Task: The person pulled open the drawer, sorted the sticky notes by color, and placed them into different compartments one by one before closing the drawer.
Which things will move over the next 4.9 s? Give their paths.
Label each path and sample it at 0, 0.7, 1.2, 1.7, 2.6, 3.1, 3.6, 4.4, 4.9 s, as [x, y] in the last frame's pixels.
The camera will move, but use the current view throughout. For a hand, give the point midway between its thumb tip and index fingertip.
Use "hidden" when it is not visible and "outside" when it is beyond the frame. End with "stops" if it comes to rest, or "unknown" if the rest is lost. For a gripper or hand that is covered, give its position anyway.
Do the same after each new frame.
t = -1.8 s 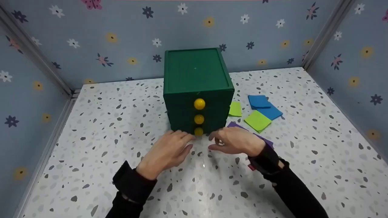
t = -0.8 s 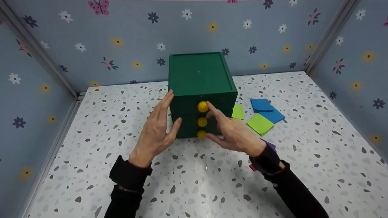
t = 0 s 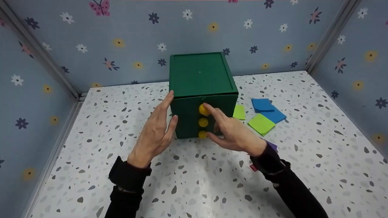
green drawer with yellow knob: [204, 107] [205, 114] [206, 123] [207, 122] [207, 122] [207, 122] [207, 122] [206, 127] [207, 128]
lime green sticky note pad: [261, 124] [261, 124] [261, 124] [261, 124] [261, 124] [256, 124] [254, 125] [273, 96] [245, 94]
left hand: [171, 104] [166, 104] [166, 104] [167, 104] [171, 109] [171, 109] [171, 116] [168, 125] [170, 118]
right hand: [201, 118] [204, 124] [204, 135] [243, 117] [257, 117] [255, 122] [254, 123] [270, 98] [247, 100]

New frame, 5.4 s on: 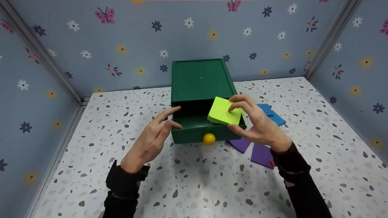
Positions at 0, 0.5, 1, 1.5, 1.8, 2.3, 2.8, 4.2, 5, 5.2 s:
lime green sticky note pad: [224, 111] [220, 115] [217, 121] stops
lime green sticky note pad: [244, 115] [244, 115] [244, 115] [244, 115] [244, 115] hidden hidden [262, 89] [222, 112] [220, 117]
left hand: [172, 121] [173, 123] [173, 124] [173, 128] [175, 130] [177, 132] [176, 134] [175, 132] [172, 136] [172, 136]
right hand: [224, 115] [219, 119] [222, 119] [245, 95] [234, 116] [230, 118] [230, 119] [260, 92] [222, 118] [221, 120]

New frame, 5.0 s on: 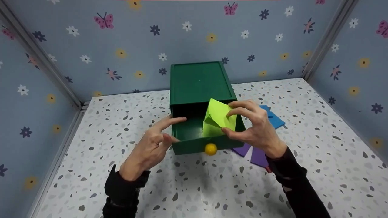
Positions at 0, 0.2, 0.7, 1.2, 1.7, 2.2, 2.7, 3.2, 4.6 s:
green drawer with yellow knob: [209, 140] [210, 140] [210, 140] [210, 140] [210, 140] [210, 140] [210, 140] [209, 141] [204, 112]
lime green sticky note pad: [221, 114] [218, 119] [222, 128] [222, 128] [222, 128] [222, 128] [222, 128] [222, 128] hidden
left hand: [171, 139] [171, 139] [173, 138] [174, 133] [177, 132] [181, 137] [178, 130] [173, 121] [172, 119]
right hand: [221, 121] [220, 122] [229, 116] [261, 94] [267, 90] [262, 95] [219, 148] [207, 152] [203, 125]

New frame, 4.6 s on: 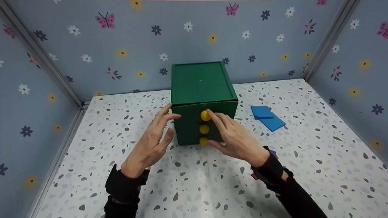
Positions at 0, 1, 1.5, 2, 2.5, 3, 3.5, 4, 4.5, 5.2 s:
green drawer with yellow knob: [204, 128] [204, 128] [202, 127] [203, 132] [206, 146] [208, 152] stops
purple sticky note pad: [249, 146] [249, 146] [249, 146] [249, 146] [249, 146] [249, 146] [249, 146] [249, 146] [245, 142] [253, 120]
right hand: [204, 125] [200, 134] [199, 136] [200, 143] [202, 159] [220, 159] [242, 122] [235, 136] [235, 141] [250, 119]

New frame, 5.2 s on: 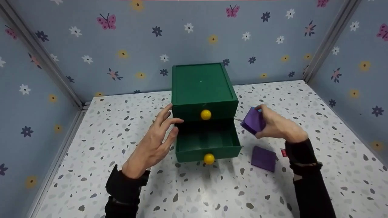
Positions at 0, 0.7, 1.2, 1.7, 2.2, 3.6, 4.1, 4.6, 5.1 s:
purple sticky note pad: [253, 121] [234, 124] [223, 134] [220, 141] stops
purple sticky note pad: [264, 159] [264, 159] [264, 159] [264, 159] [264, 159] hidden [253, 136] [265, 114] [236, 135]
right hand: [250, 120] [230, 124] [217, 135] [213, 137] [241, 127] unknown

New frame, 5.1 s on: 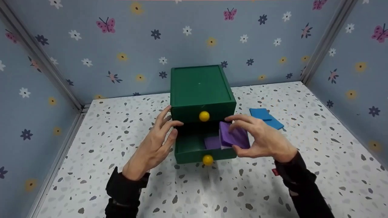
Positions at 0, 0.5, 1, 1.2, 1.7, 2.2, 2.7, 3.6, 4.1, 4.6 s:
green drawer with yellow knob: [207, 154] [207, 154] [207, 154] [207, 154] [207, 154] [202, 154] [201, 153] [202, 148] [201, 142] [201, 132]
purple sticky note pad: [233, 136] [211, 139] [198, 143] [195, 142] [198, 138] [198, 138] [198, 138] [198, 138] [198, 138] hidden
right hand: [229, 138] [206, 141] [196, 145] [197, 149] [198, 153] [204, 160] [202, 159] [203, 152] [202, 144] [200, 136]

